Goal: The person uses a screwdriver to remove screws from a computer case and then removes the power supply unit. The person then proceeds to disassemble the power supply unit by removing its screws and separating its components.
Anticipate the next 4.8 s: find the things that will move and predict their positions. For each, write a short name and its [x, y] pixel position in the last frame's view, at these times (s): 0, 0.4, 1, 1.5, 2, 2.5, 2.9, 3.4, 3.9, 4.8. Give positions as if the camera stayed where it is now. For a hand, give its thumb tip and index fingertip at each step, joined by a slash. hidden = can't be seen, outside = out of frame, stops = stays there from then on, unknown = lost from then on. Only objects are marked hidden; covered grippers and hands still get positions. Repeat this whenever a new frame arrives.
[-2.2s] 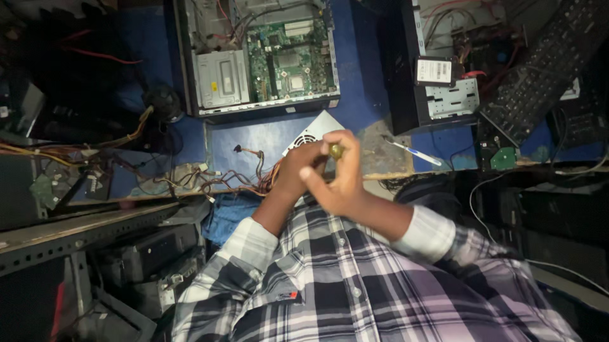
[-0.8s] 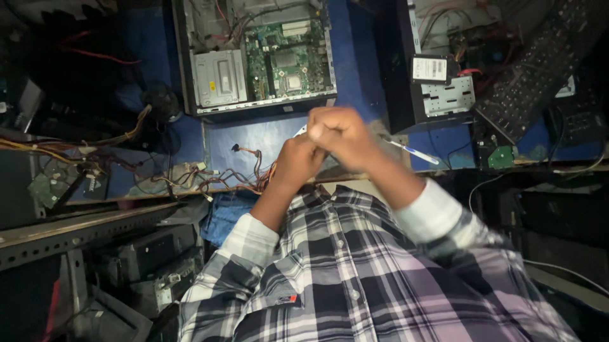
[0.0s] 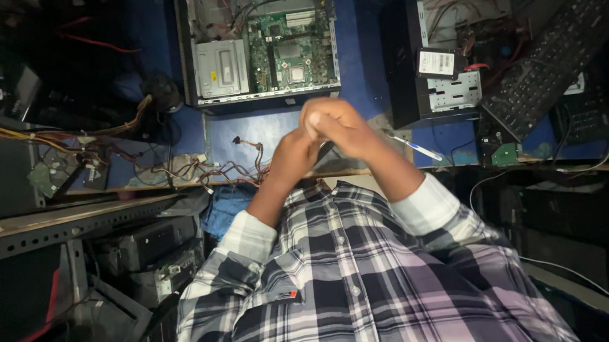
yellow-handled screwdriver: hidden [316, 129] [289, 142] [278, 151] [247, 176] [233, 191] [255, 180] [290, 152] [292, 149] [309, 148]
left hand: [320, 142]/[320, 137] [329, 136]/[318, 129] [316, 133]/[311, 133] [309, 142]/[303, 141] [275, 161]/[272, 157] [255, 174]/[251, 173] [277, 169]/[274, 165] [298, 163]/[295, 151] [301, 159]/[298, 149] [306, 161]/[305, 148]
right hand: [311, 116]/[319, 136] [337, 120]/[333, 114] [328, 149]/[330, 133] [320, 145]/[323, 138] [379, 115]/[378, 114] [379, 103]/[379, 104] [325, 118]/[324, 104] [288, 166]/[274, 142] [297, 161]/[281, 142] [288, 150]/[303, 157]

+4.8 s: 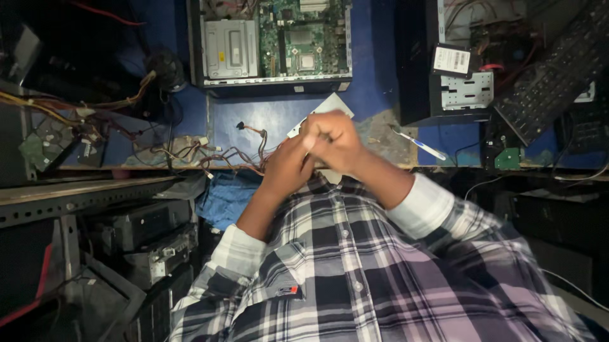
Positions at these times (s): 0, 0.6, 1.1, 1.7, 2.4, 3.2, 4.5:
yellow-handled screwdriver: [324, 139] [318, 142] [315, 153] [313, 167] [309, 150] [311, 150] [314, 134]
left hand: [318, 152]/[318, 139] [314, 153]/[310, 141] [317, 159]/[311, 146] [315, 162]/[313, 150] [309, 156]/[307, 135] [309, 151]/[310, 132] [314, 146]/[313, 134]
right hand: [306, 139]/[318, 147] [298, 140]/[303, 143] [303, 151]/[328, 159] [281, 173]/[315, 174] [299, 170]/[299, 148] [320, 139]/[301, 143] [315, 142]/[311, 119]

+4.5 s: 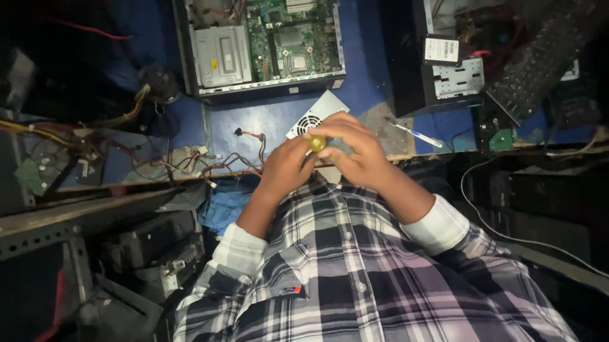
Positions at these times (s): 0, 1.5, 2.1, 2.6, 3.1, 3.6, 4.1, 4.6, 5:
yellow-handled screwdriver: [317, 143] [291, 162] [289, 181] [279, 182] [274, 182] [269, 185] [250, 185] [257, 188] [262, 174]
silver power supply unit with cables: [319, 118] [319, 118] [319, 118] [319, 118] [319, 118] [319, 118] [319, 118] [319, 118] [299, 137]
square metal fan grille: [309, 125] [309, 125] [309, 125] [309, 125] [309, 125] [309, 125] [309, 125] [309, 125] [294, 143]
left hand: [316, 155]/[315, 143] [295, 160]/[293, 155] [298, 172]/[305, 157] [302, 167]/[297, 164] [298, 169]/[292, 166] [297, 168]/[291, 165] [258, 163]/[257, 155] [268, 170]/[266, 165] [282, 173]/[265, 151]
right hand: [319, 153]/[313, 131] [312, 151]/[286, 140] [315, 162]/[308, 146] [312, 164]/[308, 148] [311, 161]/[307, 146] [319, 145]/[317, 140] [378, 106]/[378, 104] [376, 95]/[376, 93] [321, 158]/[292, 125]

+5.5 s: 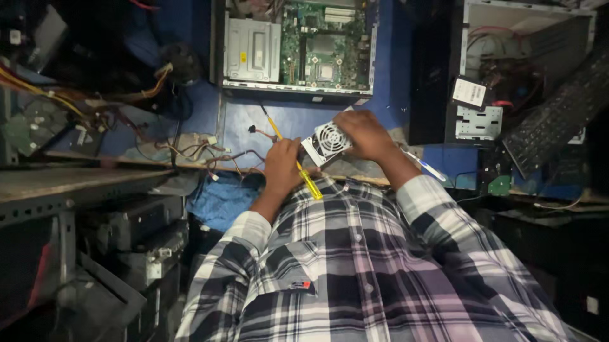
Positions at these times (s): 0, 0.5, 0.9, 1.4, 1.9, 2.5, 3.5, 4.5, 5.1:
yellow-handled screwdriver: [296, 161] [305, 155] [306, 154] [297, 157] [276, 166] [274, 174] [294, 160] [272, 150] [279, 115]
silver power supply unit with cables: [332, 139] [339, 133] [342, 138] [344, 138] [342, 135] [342, 135] [337, 140] [330, 143] [327, 143]
square metal fan grille: [332, 140] [373, 151] [387, 152] [374, 147] [393, 119] [386, 113] stops
left hand: [317, 172]/[299, 139] [326, 166]/[307, 136] [321, 166]/[309, 135] [317, 163]/[303, 132] [294, 162]/[282, 144] [289, 164]/[276, 151] [309, 165]/[296, 134] [273, 144]/[265, 135] [275, 114]/[275, 115]
right hand: [344, 153]/[334, 122] [367, 166]/[372, 145] [408, 172]/[365, 150] [369, 163]/[373, 145] [384, 132]/[406, 117] [380, 127]/[387, 114] [329, 162]/[350, 178] [341, 160]/[348, 130] [346, 158]/[344, 123]

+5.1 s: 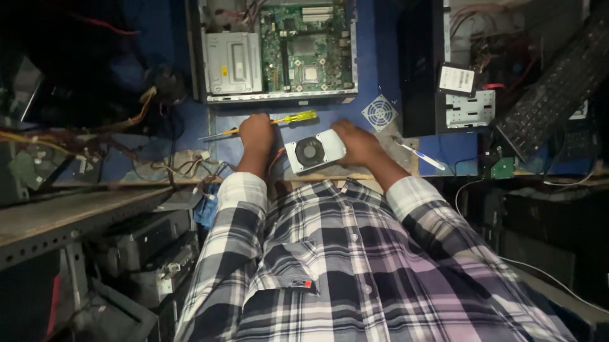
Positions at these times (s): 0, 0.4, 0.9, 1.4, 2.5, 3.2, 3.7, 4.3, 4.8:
yellow-handled screwdriver: [269, 123] [278, 113] [276, 111] [276, 111] [276, 111] [276, 116] [274, 116] [292, 124] [293, 129]
left hand: [265, 123]/[265, 124] [271, 115]/[272, 117] [303, 154]/[288, 132] [300, 165]/[289, 141] [252, 143]/[252, 134] [266, 125]/[268, 119] [282, 137]/[285, 130] [293, 143]/[297, 136] [294, 144]/[295, 138]
right hand: [340, 162]/[334, 127] [341, 168]/[338, 136] [343, 160]/[340, 136] [339, 167]/[342, 136] [344, 163]/[355, 140] [342, 159]/[357, 149] [311, 144]/[306, 100] [282, 139]/[271, 121] [283, 145]/[272, 127]

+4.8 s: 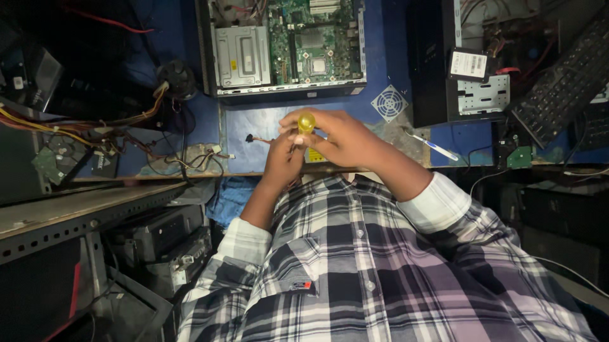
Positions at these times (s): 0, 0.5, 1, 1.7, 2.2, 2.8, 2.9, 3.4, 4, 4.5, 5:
yellow-handled screwdriver: [305, 125] [306, 140] [306, 139] [304, 147] [304, 140] [310, 143] [317, 146] [310, 130] [327, 136] hidden hidden
silver power supply unit with cables: [326, 155] [325, 154] [325, 153] [334, 152] [323, 158] [330, 147] [333, 147] [332, 149] [335, 151] [342, 147] [346, 143]
left hand: [307, 141]/[308, 135] [303, 149]/[309, 139] [302, 151]/[309, 139] [301, 155]/[299, 141] [300, 154]/[298, 142] [306, 152]/[306, 142] [312, 151]/[307, 140] [318, 141]/[300, 144] [319, 158]/[312, 110] [344, 131]/[372, 122] [347, 117]/[360, 121]
right hand: [295, 141]/[285, 123] [300, 151]/[281, 138] [298, 155]/[280, 141] [291, 169]/[288, 148] [280, 152]/[301, 160] [342, 160]/[331, 126] [345, 161]/[340, 128] [340, 160]/[335, 119] [325, 149]/[319, 134] [360, 160]/[350, 115] [362, 155]/[359, 133]

